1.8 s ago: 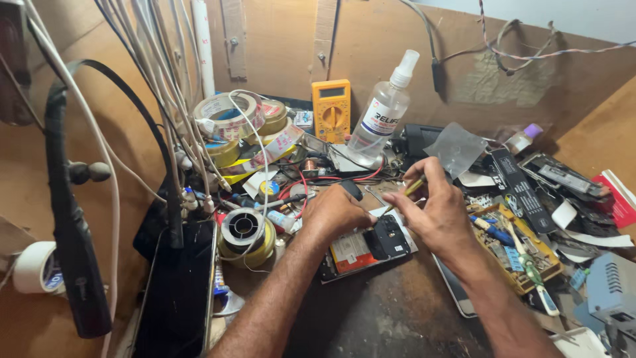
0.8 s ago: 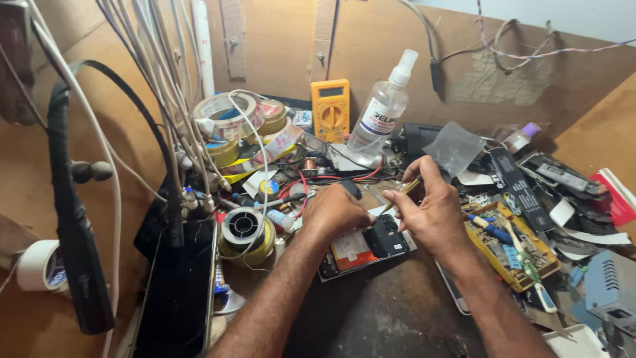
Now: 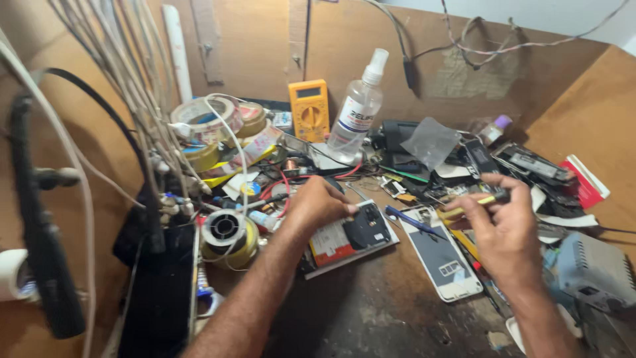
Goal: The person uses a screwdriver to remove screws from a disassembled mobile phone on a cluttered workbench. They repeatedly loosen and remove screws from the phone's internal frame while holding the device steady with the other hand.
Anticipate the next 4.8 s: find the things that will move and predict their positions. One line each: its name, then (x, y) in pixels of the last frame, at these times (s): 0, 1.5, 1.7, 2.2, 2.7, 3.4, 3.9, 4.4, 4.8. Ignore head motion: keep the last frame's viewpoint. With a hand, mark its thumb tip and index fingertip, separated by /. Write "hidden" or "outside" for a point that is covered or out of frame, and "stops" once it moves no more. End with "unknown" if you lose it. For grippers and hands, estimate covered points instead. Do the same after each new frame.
yellow screwdriver with black cap: (467, 207) (449, 241) (458, 240) (445, 241) (446, 229) (395, 211) (387, 210) (386, 211) (393, 208)
left hand: (355, 212)/(343, 203) (351, 213)/(349, 207) (347, 217)/(346, 211) (347, 221)/(346, 216) (347, 216)/(346, 204) (364, 252)/(347, 203) (360, 250)/(344, 206) stops
right hand: (467, 200)/(485, 180) (435, 246)/(449, 246) (445, 245)/(454, 245) (432, 249)/(445, 248) (435, 231)/(447, 226) (387, 214)/(396, 211) (382, 215)/(389, 209) (385, 216)/(389, 211) (385, 211)/(394, 206)

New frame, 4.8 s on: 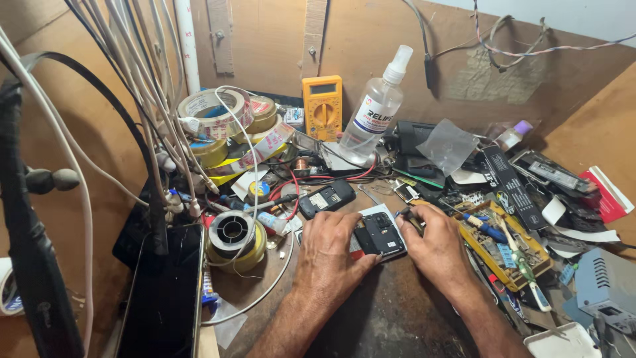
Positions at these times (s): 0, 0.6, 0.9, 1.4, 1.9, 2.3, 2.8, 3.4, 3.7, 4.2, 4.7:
yellow screwdriver with black cap: (409, 217) (407, 217) (425, 204) (445, 205) (428, 208) (423, 210) (425, 208) (422, 210) (422, 210) (438, 204) (428, 207)
left hand: (373, 262)/(358, 215) (373, 264)/(359, 217) (373, 262)/(359, 217) (377, 262)/(361, 217) (374, 263)/(360, 217) (373, 263)/(360, 218) (373, 263)/(360, 219) (377, 259)/(379, 189) (376, 261)/(382, 188) (381, 264)/(383, 190) (376, 263)/(354, 186)
right hand: (401, 220)/(410, 215) (393, 219)/(409, 217) (414, 207)/(420, 204) (443, 202)/(447, 197) (421, 211)/(442, 180) (415, 214)/(434, 183) (418, 212)/(437, 183) (414, 214)/(433, 184) (416, 214)/(436, 183) (428, 208)/(451, 179) (421, 209)/(441, 181)

